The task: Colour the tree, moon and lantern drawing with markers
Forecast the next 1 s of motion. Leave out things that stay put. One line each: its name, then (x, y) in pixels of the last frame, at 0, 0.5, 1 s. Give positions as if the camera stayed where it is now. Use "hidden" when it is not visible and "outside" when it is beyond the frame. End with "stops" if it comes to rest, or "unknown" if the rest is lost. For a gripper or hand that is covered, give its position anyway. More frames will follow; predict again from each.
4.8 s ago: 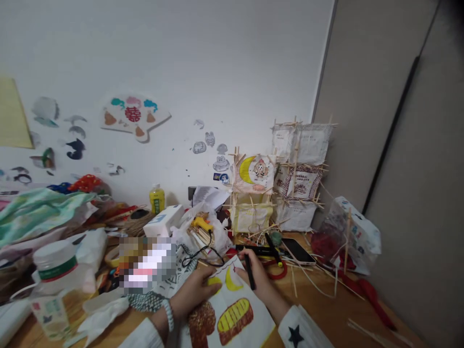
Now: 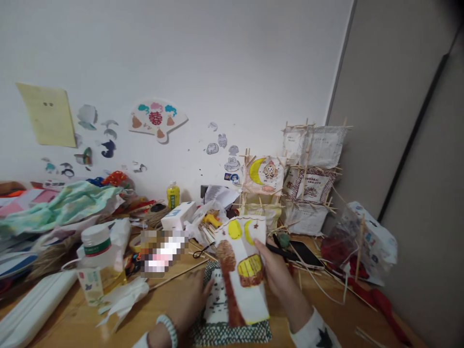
black marker: (277, 250) (264, 272) (254, 289)
tree, moon and lantern drawing: (243, 271) (238, 290) (234, 305)
paper with dark green lattice border: (223, 307) (236, 343) (236, 343)

